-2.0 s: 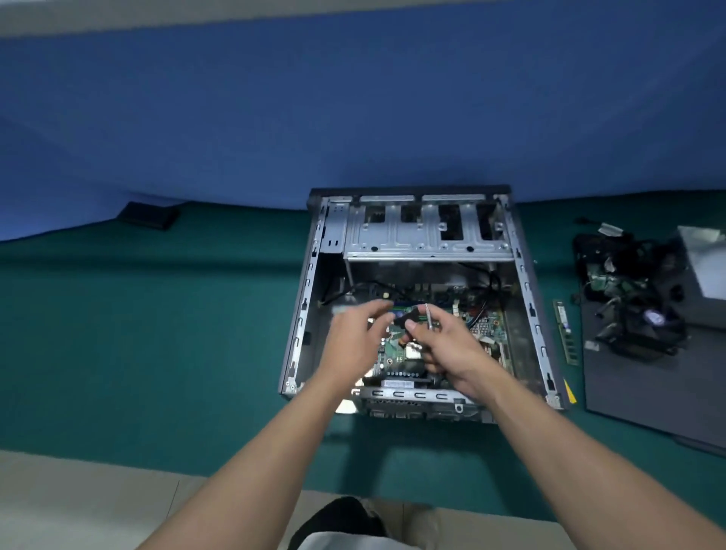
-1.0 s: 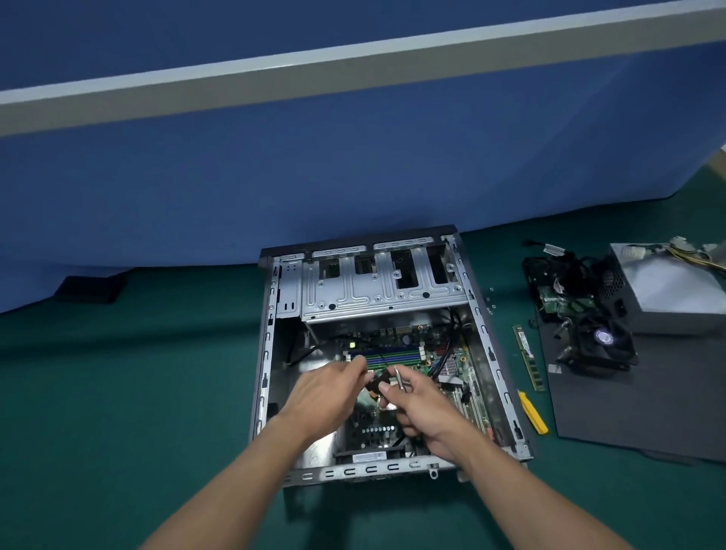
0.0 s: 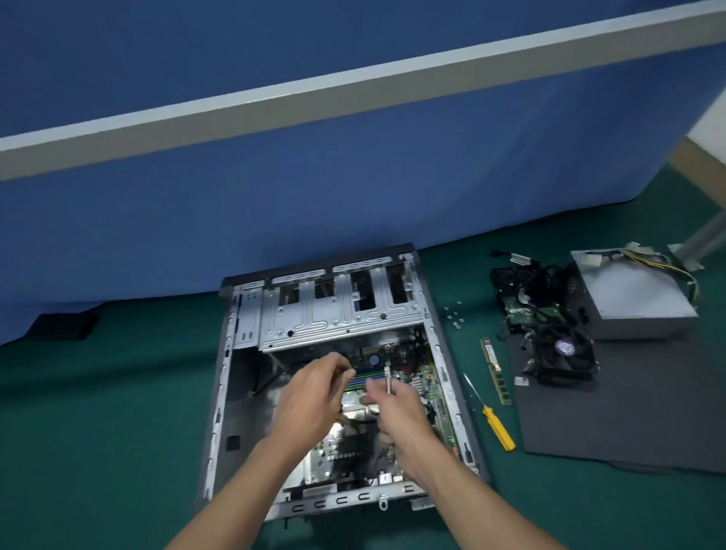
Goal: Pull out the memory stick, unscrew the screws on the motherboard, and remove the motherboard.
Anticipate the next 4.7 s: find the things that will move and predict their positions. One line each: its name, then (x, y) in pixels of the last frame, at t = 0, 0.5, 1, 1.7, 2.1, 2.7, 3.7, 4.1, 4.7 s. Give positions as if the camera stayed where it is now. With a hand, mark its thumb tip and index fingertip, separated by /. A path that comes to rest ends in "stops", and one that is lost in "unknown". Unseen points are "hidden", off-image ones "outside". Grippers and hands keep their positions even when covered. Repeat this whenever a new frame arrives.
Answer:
green motherboard: (374, 420) (374, 420) (374, 420) (374, 420) (376, 428) (370, 427) (371, 396) stops
thin metal screwdriver shaft: (388, 381) (506, 364) (485, 390) (492, 401) (496, 407) stops
black SATA cable with white label: hidden hidden hidden hidden hidden hidden (414, 393) (414, 393) (383, 412)
left hand: (352, 368)/(349, 373) (473, 367)/(473, 334) (465, 367)/(452, 322) (391, 377)/(384, 349) (315, 406)/(311, 372) (303, 396)/(310, 371) (315, 455)/(309, 442) (307, 456)/(307, 446) (354, 444)/(354, 413)
right hand: (366, 381)/(360, 391) (478, 369)/(478, 371) (476, 396)/(478, 400) (473, 354)/(470, 344) (392, 381)/(379, 359) (388, 372)/(387, 370) (338, 453)/(337, 451) (330, 451)/(339, 463) (356, 357)/(359, 365)

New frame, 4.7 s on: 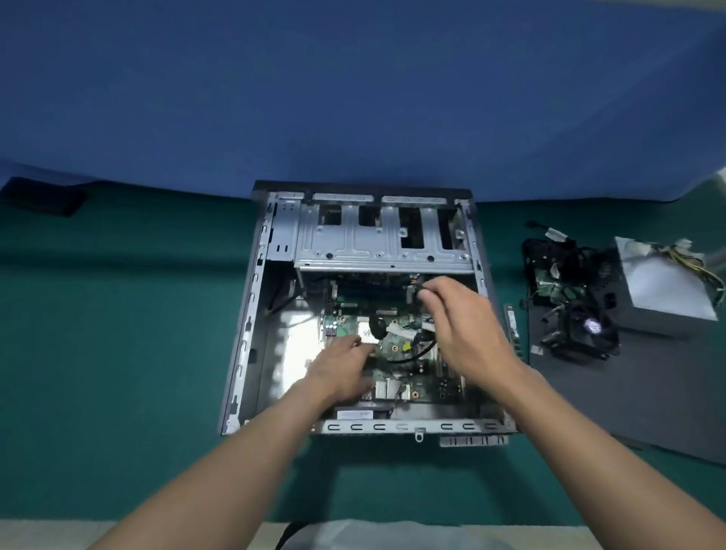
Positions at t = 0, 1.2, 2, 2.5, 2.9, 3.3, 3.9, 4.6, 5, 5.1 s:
green motherboard: (391, 340) (407, 340) (395, 337) (391, 339) (387, 338) (402, 353) (442, 393) outside outside (716, 324)
black SATA cable with white label: (417, 353) (560, 407) (571, 408) stops
left hand: (377, 378)/(376, 349) (383, 389)/(379, 356) (384, 380)/(343, 414) (382, 387)/(337, 422) (381, 390)/(345, 421) (379, 390)/(345, 422) (379, 391)/(345, 422) (511, 378)/(472, 344) (514, 382)/(494, 353) (512, 381)/(493, 344)
right hand: (422, 290)/(417, 300) (615, 409)/(615, 399) (398, 384)/(383, 364) (387, 387)/(385, 379) (408, 341)/(391, 335) (394, 283)/(383, 284) (394, 222)/(438, 245) outside (652, 359)/(653, 318) (645, 357)/(647, 319)

